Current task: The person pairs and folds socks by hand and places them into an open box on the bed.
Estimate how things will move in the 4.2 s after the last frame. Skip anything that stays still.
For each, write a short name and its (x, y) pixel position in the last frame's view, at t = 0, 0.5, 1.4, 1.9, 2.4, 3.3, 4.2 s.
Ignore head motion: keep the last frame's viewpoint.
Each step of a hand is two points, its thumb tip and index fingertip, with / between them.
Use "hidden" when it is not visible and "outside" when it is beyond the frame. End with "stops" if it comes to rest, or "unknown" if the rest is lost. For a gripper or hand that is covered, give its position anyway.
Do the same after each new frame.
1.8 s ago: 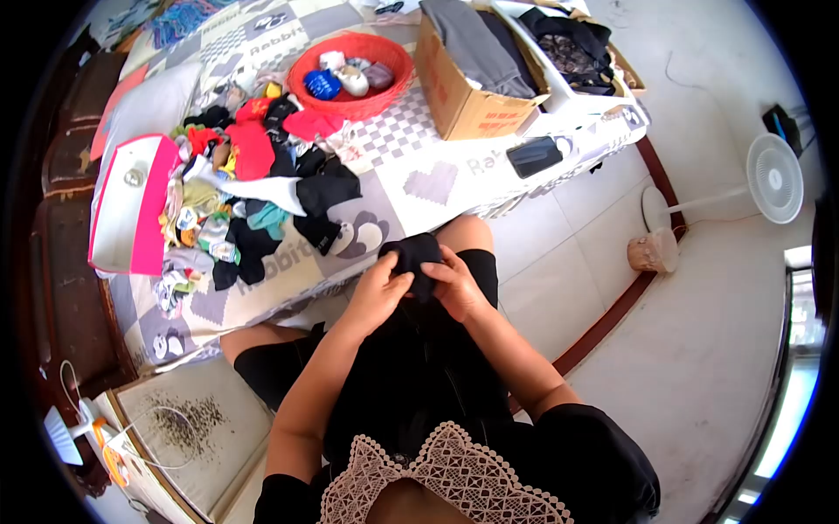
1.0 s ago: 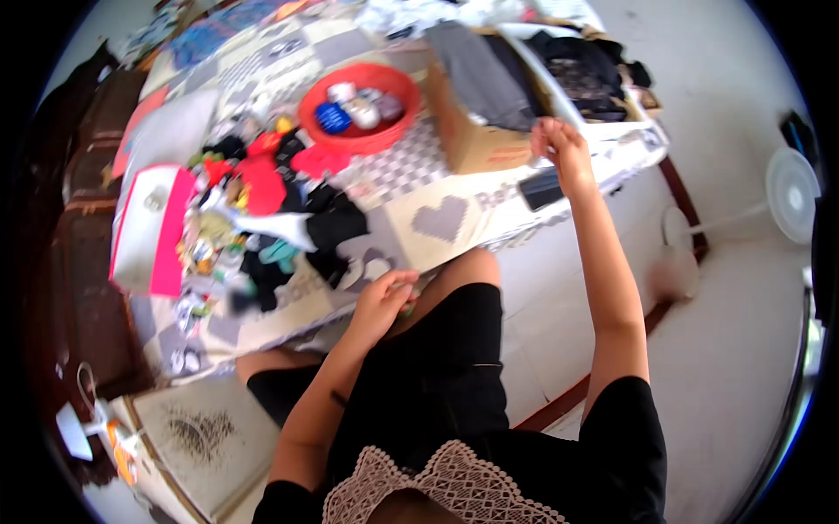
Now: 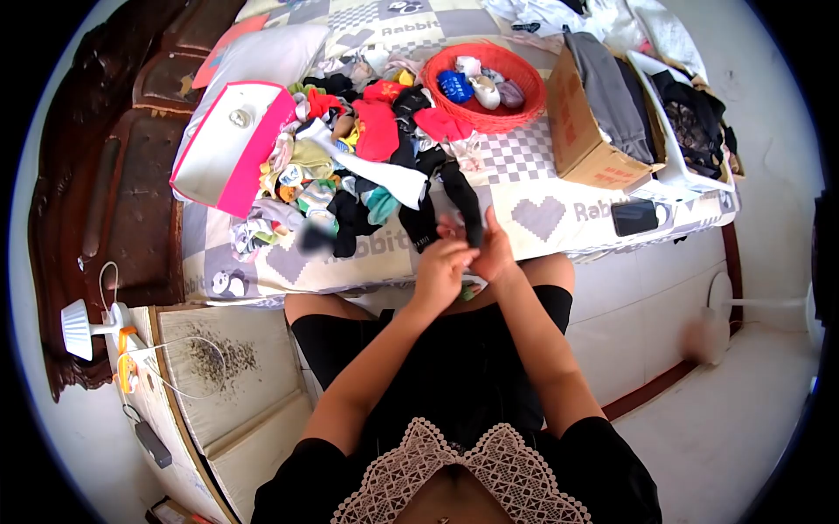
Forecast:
long black sock: (463, 200) (497, 221) (480, 242) (488, 228) (485, 234) stops
short black sock: (350, 217) (350, 217) (350, 217) (350, 217) (327, 198) (419, 275) (543, 158)
turquoise sock with yellow pattern: hidden hidden hidden hidden (314, 146) (297, 170) (297, 170)
left hand: (467, 258)/(473, 251) (417, 254)/(423, 247) (433, 309)/(430, 301) (415, 250)/(409, 228) (328, 199)/(329, 195) (416, 285)/(416, 261) (340, 225)/(343, 220)
right hand: (490, 207)/(456, 209) (552, 193)/(544, 189) (483, 195)/(477, 193) (513, 204)/(531, 188) (536, 234)/(546, 223) (474, 239)/(474, 248) (547, 175)/(542, 175)

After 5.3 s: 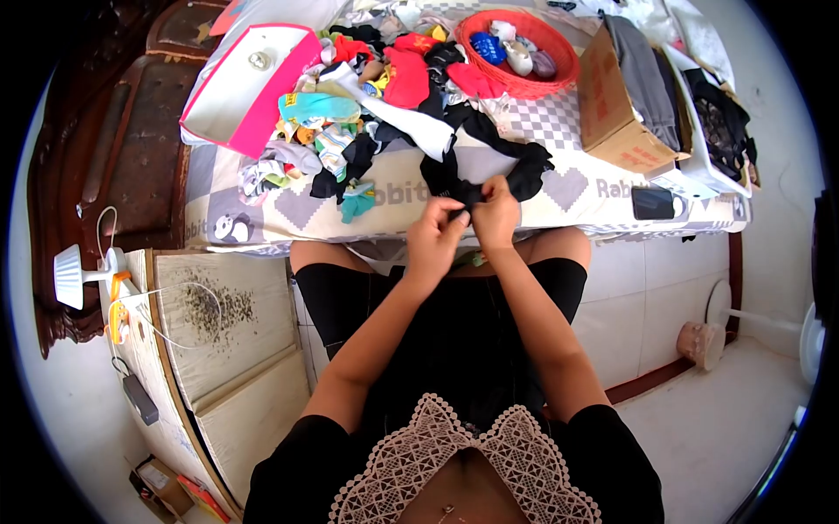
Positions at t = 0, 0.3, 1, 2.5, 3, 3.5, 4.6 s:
thin black sock: (464, 199) (483, 195) (486, 193) (451, 231) (486, 215) (476, 219) (439, 220)
left hand: (460, 221)/(457, 214) (474, 214)/(466, 203) (489, 218)/(469, 197) (447, 205)/(451, 203) (494, 238)/(482, 216) (477, 222)/(480, 215) (418, 200)/(415, 196)
right hand: (476, 201)/(483, 192) (495, 203)/(500, 198) (485, 213)/(495, 209) (479, 233)/(475, 227) (519, 208)/(502, 212) (489, 226)/(496, 215) (453, 268)/(459, 265)

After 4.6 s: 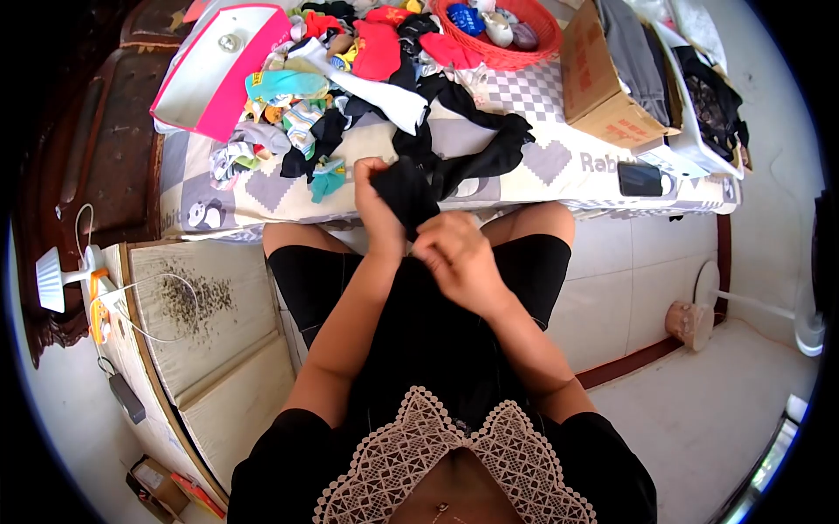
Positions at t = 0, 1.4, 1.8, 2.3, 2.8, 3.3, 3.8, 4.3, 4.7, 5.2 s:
thin black sock: (408, 194) (438, 201) (452, 209) (464, 207) (430, 209) (457, 201) (463, 210) (460, 202) (458, 209) (462, 195)
left hand: (387, 174)/(383, 169) (428, 190)/(423, 181) (420, 179)/(440, 179) (463, 228)/(458, 189) (432, 192)/(421, 179) (446, 210)/(451, 191) (446, 200)/(442, 190) (432, 195)/(452, 188) (429, 212)/(459, 199) (451, 201)/(449, 194)
right hand: (422, 245)/(428, 242) (446, 216)/(473, 191) (487, 182)/(478, 182) (491, 179)/(483, 183) (411, 247)/(429, 214) (493, 188)/(487, 174) (469, 218)/(460, 203) (484, 204)/(476, 176) (506, 196)/(488, 182) (495, 185)/(480, 197)

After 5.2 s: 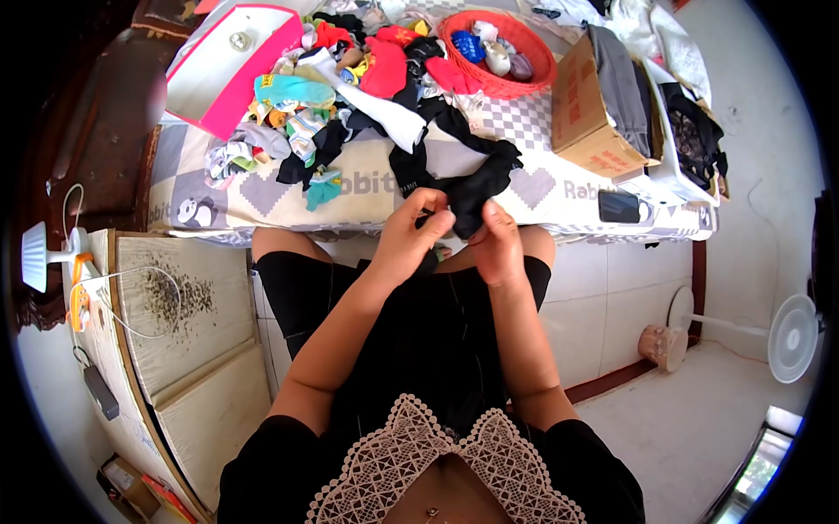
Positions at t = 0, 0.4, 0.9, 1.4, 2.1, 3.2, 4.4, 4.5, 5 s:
short black sock: (460, 130) (460, 130) (460, 130) (460, 130) (460, 130) (460, 130) (483, 135) (492, 134) (520, 153)
thin black sock: (460, 211) (427, 205) (408, 208) (429, 223) (449, 182) (442, 211) (537, 122) stops
left hand: (451, 215)/(448, 209) (366, 174)/(367, 197) (322, 176)/(331, 191) (420, 195)/(430, 214) (412, 170)/(415, 177) (431, 214)/(434, 196) (427, 170)/(422, 153) (425, 166)/(422, 155) (424, 178)/(423, 169)
right hand: (491, 204)/(476, 215) (494, 198)/(491, 197) (507, 197)/(506, 195) (463, 223)/(465, 186) (511, 192)/(513, 189) (493, 219)/(482, 215) (513, 146)/(520, 143) (523, 141)/(528, 141) (543, 148)/(532, 155)

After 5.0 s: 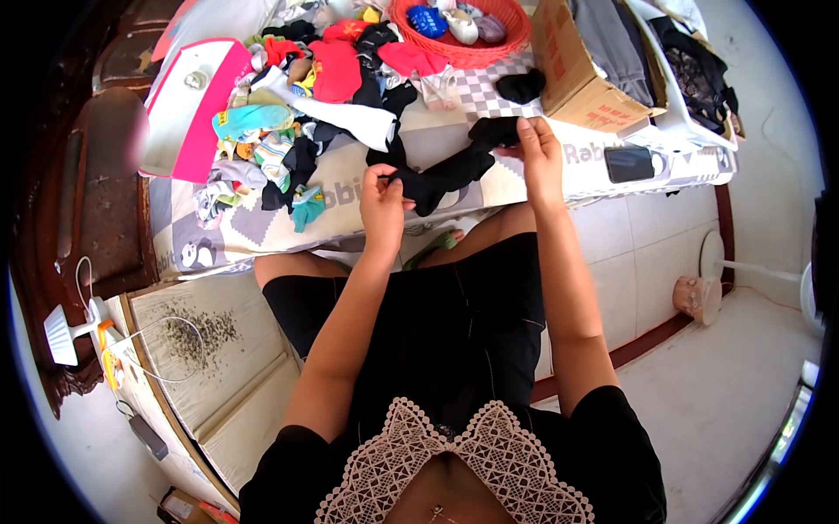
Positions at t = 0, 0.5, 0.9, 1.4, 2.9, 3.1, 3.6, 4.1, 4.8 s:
short black sock: (496, 132) (430, 181) (436, 184) (404, 247) (389, 211) (372, 218) (398, 208) (393, 228) (406, 235)
left hand: (399, 180)/(396, 171) (373, 183)/(407, 187) (385, 187)/(388, 187) (392, 235)/(393, 189) (343, 220)/(348, 214) (339, 215)/(396, 230) (400, 235)/(411, 229) (388, 237)/(412, 216) (419, 241)/(434, 224)
right hand: (522, 121)/(511, 131) (485, 156)/(481, 171) (489, 173)/(485, 173) (399, 248)/(395, 207) (400, 188)/(407, 180) (401, 243)/(388, 230) (420, 228)/(434, 222) (417, 257)/(421, 245) (434, 259)/(434, 245)

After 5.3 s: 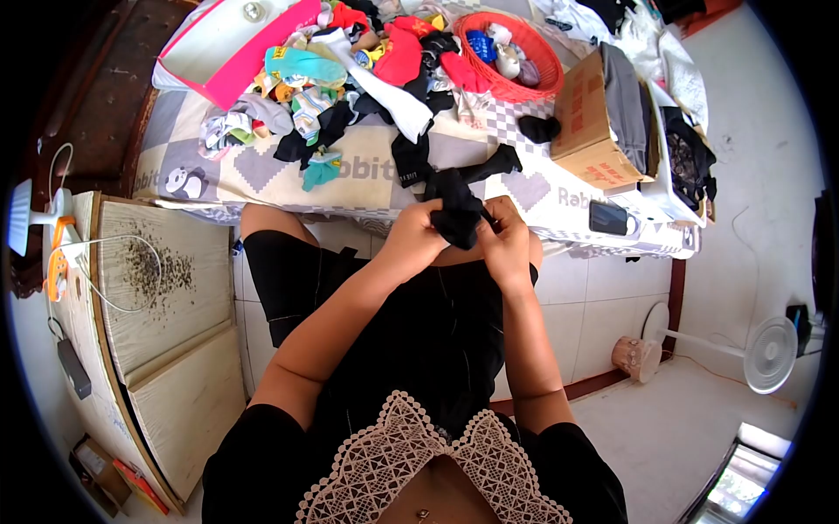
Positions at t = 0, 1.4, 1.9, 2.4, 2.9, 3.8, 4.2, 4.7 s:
short black sock: (458, 215) (461, 219) (455, 215) (471, 213) (460, 229) (400, 182) (376, 183) (325, 133)
left hand: (463, 223)/(471, 215) (453, 227)/(459, 202) (442, 221)/(443, 204) (449, 206)/(453, 200) (450, 226)/(463, 225) (395, 189)/(388, 178) (377, 185)/(369, 172) (325, 141)/(309, 136)
right hand: (468, 219)/(476, 215) (479, 238)/(480, 233) (459, 235)/(471, 238) (473, 234)/(486, 221) (475, 234)/(467, 226) (422, 184)/(416, 173) (396, 187)/(391, 184) (389, 188)/(390, 178)

